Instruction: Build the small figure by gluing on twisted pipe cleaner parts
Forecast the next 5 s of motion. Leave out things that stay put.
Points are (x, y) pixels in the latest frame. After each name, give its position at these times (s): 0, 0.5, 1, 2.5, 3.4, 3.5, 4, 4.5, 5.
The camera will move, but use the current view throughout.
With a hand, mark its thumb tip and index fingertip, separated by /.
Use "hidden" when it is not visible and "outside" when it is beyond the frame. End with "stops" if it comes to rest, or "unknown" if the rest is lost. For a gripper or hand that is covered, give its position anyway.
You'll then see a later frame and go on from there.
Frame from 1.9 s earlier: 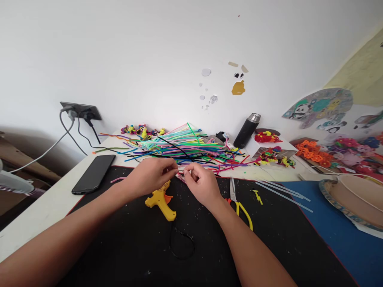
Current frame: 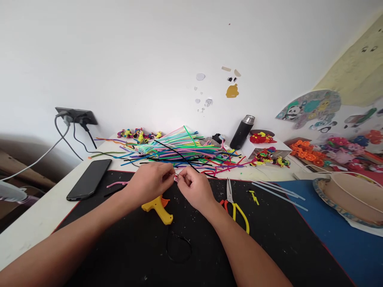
left hand: (172, 175)/(171, 179) (174, 175)/(171, 180) (172, 169)/(168, 175) (179, 175)/(175, 179) (182, 170)/(176, 175) (182, 171)/(176, 175) (176, 162)/(170, 168) (175, 162)/(170, 168) (181, 170)/(176, 176)
right hand: (180, 178)/(182, 182) (178, 178)/(182, 181) (184, 172)/(186, 176) (178, 177)/(181, 182) (178, 173)/(181, 178) (178, 173)/(181, 178) (175, 173)/(178, 179) (174, 175)/(175, 176) (179, 169)/(181, 176)

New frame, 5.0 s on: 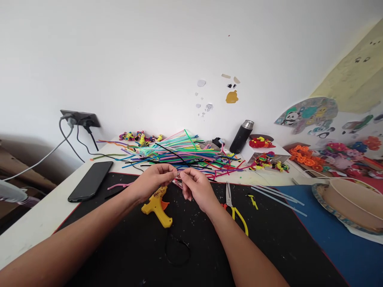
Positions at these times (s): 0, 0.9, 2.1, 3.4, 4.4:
short white pipe cleaner piece: (178, 175) (179, 174) (172, 182) stops
left hand: (181, 173)/(176, 179) (182, 173)/(176, 178) (132, 185)/(128, 192) (139, 194)/(135, 200) (142, 191)/(137, 199)
right hand: (179, 172)/(180, 179) (179, 172)/(179, 180) (174, 176)/(175, 183) (167, 183)/(170, 190) (164, 188)/(167, 195)

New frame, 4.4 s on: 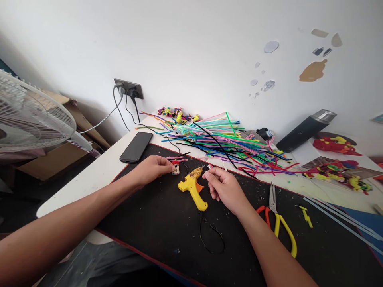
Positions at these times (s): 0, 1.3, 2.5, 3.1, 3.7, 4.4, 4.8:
short white pipe cleaner piece: (209, 167) (210, 168) (210, 168) (225, 161) (224, 163) (225, 162) (229, 160)
left hand: (180, 168)/(174, 174) (179, 168)/(173, 172) (204, 166)/(193, 171) (229, 159)/(220, 165) (232, 159)/(219, 165) (232, 163)/(219, 168) (235, 162)/(224, 166)
right hand: (204, 172)/(204, 179) (203, 175)/(202, 181) (208, 170)/(207, 176) (230, 159)/(225, 166) (231, 161)/(228, 167) (227, 162)/(224, 169) (232, 160)/(228, 168)

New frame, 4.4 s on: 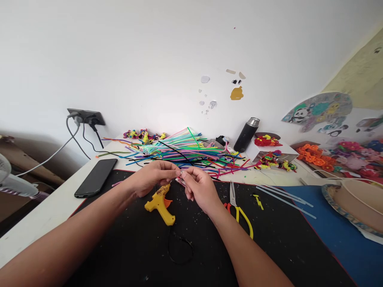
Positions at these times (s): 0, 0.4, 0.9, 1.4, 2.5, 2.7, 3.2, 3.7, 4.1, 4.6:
left hand: (184, 172)/(177, 179) (184, 170)/(180, 176) (186, 170)/(181, 177) (182, 165)/(175, 172) (173, 157)/(166, 166) (178, 168)/(174, 174) (180, 179)/(173, 184) (180, 174)/(173, 180) (181, 176)/(175, 182) (179, 177)/(173, 182)

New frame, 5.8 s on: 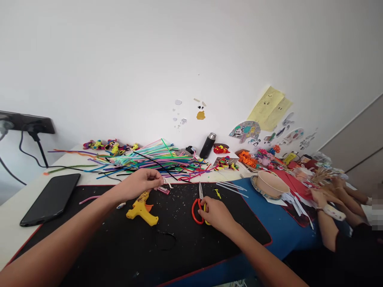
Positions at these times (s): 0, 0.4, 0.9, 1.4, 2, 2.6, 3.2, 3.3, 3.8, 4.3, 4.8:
short white pipe cleaner piece: (167, 183) (168, 185) (169, 185) (171, 183) (173, 176) (177, 179) (180, 182) (180, 182) (181, 184) (181, 184) hidden
scissors with red and yellow handles: (202, 203) (195, 203) (174, 201) (176, 196) (187, 194) (190, 197) (191, 197) (191, 197) (192, 197) (193, 196) (196, 201)
left hand: (167, 183)/(161, 187) (173, 184)/(168, 190) (173, 184)/(167, 188) (177, 180)/(170, 186) (173, 173)/(169, 177) (180, 174)/(175, 179) (180, 180)/(176, 185) (180, 181)/(176, 186) (181, 183)/(176, 188) (181, 184)/(176, 189) (185, 189)/(181, 192)
right hand: (200, 211)/(201, 207) (197, 204)/(197, 205) (176, 205)/(173, 203) (182, 190)/(169, 199) (192, 187)/(177, 189) (188, 193)/(177, 197) (187, 193)/(178, 198) (187, 193)/(178, 198) (187, 193)/(179, 198) (187, 191)/(180, 198) (191, 193)/(187, 199)

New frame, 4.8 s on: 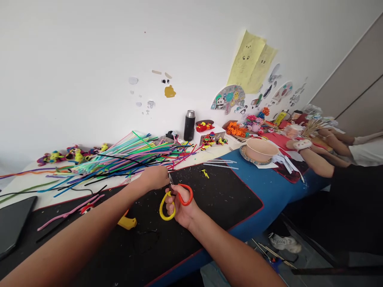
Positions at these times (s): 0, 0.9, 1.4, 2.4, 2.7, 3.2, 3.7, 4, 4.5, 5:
short white pipe cleaner piece: hidden hidden hidden hidden (162, 173) (159, 177) (150, 181) (145, 179) (130, 176) (133, 182)
scissors with red and yellow handles: (172, 193) (171, 196) (170, 197) (172, 194) (175, 192) (186, 184) (190, 181) stops
left hand: (166, 180)/(163, 184) (168, 184)/(165, 186) (169, 186)/(164, 186) (168, 183)/(163, 186) (159, 179)/(157, 181) (157, 183)/(155, 186) (151, 185)/(148, 188) (144, 181)/(142, 187) (132, 177)/(129, 187) (135, 186)/(130, 193)
right hand: (170, 184)/(167, 190) (169, 195)/(167, 192) (168, 197)/(166, 192) (168, 191)/(165, 190) (174, 180)/(164, 190) (180, 179)/(176, 188) (188, 181)/(188, 180) (155, 177)/(156, 180) (132, 175)/(133, 178) (137, 183)/(133, 186)

